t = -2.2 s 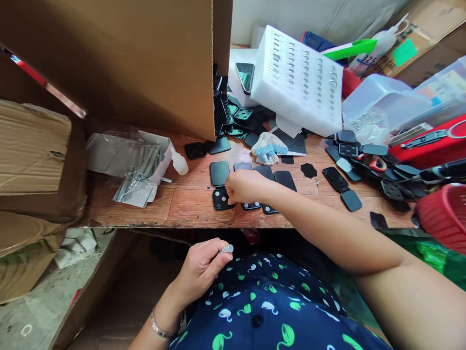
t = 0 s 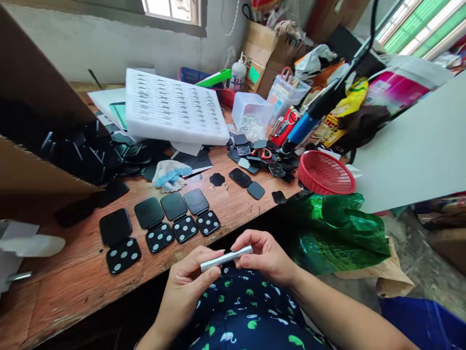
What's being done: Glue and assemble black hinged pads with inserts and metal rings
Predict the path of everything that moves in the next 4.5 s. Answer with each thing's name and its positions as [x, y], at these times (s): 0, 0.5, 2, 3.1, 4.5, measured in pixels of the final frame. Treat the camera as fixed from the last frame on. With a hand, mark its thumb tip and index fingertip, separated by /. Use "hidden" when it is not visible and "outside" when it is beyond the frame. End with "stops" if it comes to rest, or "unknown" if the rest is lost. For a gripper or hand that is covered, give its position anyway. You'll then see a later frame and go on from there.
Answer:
silver rod of stacked disc magnets: [226, 258] [292, 208] [216, 179] stops
small white glue bottle: [35, 246] [35, 246] [35, 246] [35, 246] [171, 238]
left hand: [220, 268]/[223, 254] [219, 260]/[221, 249] [191, 239]/[197, 227] [141, 253]/[146, 236] [169, 239]/[167, 231]
right hand: [238, 266]/[231, 253] [292, 203]/[284, 211] [211, 179]/[213, 184] [231, 203]/[226, 204] [201, 243]/[196, 216]

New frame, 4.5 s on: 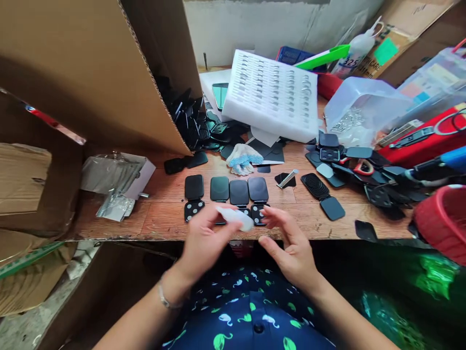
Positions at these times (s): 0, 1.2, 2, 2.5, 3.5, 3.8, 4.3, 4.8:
small white glue bottle: [237, 218] [289, 217] [289, 218] [289, 221] [282, 206] [262, 204] [261, 206] [263, 212]
left hand: [238, 219]/[235, 211] [260, 243]/[263, 227] [260, 242]/[262, 226] [259, 241]/[262, 226] [242, 242]/[244, 226] [237, 239]/[239, 225] stops
right hand: [262, 237]/[264, 209] [278, 216]/[278, 212] [277, 216]/[278, 212] [276, 219]/[277, 214] [266, 206]/[270, 201] [249, 207]/[251, 206] [247, 206]/[251, 207] [249, 215]/[253, 215]

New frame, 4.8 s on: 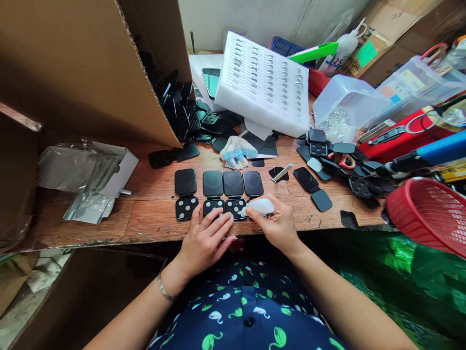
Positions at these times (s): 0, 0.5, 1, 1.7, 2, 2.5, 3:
small white glue bottle: [259, 206] [234, 205] [231, 196] [201, 202] [197, 192] [223, 189] [197, 233]
left hand: [234, 235]/[236, 221] [211, 237]/[212, 220] [212, 237]/[213, 221] [182, 234]/[183, 216] [185, 232]/[183, 214] [188, 229]/[182, 212] [213, 238]/[213, 228]
right hand: [247, 210]/[251, 209] [220, 211]/[225, 209] [218, 201]/[223, 200] [187, 208]/[194, 208] [184, 197]/[192, 198] [209, 193]/[216, 189] [211, 225]/[201, 241]

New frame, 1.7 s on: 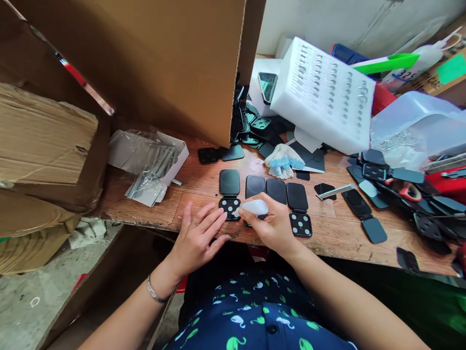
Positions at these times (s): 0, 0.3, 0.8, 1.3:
small white glue bottle: [254, 207] [250, 195] [281, 199] [255, 239]
left hand: [225, 233]/[229, 216] [228, 232]/[228, 214] [231, 230]/[226, 211] [274, 249]/[269, 237]
right hand: [240, 210]/[245, 211] [237, 199]/[243, 200] [267, 200]/[271, 197] [275, 236]/[253, 247]

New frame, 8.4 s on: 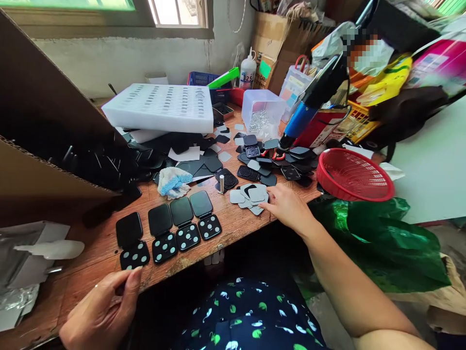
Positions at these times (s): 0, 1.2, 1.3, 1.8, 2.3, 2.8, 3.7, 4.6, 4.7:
black square insert: hidden [211, 236] [216, 230] [206, 226] stops
black square insert: hidden [251, 192] [251, 192] [251, 192] [251, 192] [251, 192] [251, 192] [204, 253] [200, 258]
left hand: [133, 273]/[131, 272] [215, 249]/[209, 227] [212, 249]/[205, 221] [204, 241]/[200, 214] [204, 239]/[201, 213] [204, 240]/[201, 214] [201, 237]/[198, 210] [202, 243]/[202, 260] [193, 242]/[197, 265]
right hand: [260, 204]/[261, 193] [217, 233]/[218, 233] [217, 230]/[222, 230] [210, 223]/[214, 223] [212, 223]/[215, 225] [213, 222]/[216, 225] [249, 198]/[247, 191] [200, 245]/[209, 258] [199, 243]/[210, 259]

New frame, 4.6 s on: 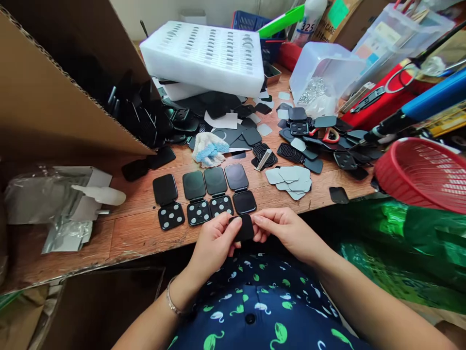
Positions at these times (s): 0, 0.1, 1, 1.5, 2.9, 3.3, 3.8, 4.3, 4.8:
black square insert: [244, 227] [239, 231] [220, 207] stops
left hand: [246, 217]/[241, 233] [236, 214]/[235, 236] [215, 218]/[215, 194] stops
right hand: [249, 219]/[249, 233] [247, 217]/[250, 234] [221, 203]/[228, 205] [223, 203]/[226, 206] [223, 208]/[224, 198] [224, 207]/[223, 198] [224, 207]/[224, 198] [224, 209]/[228, 201] [246, 222]/[229, 209]

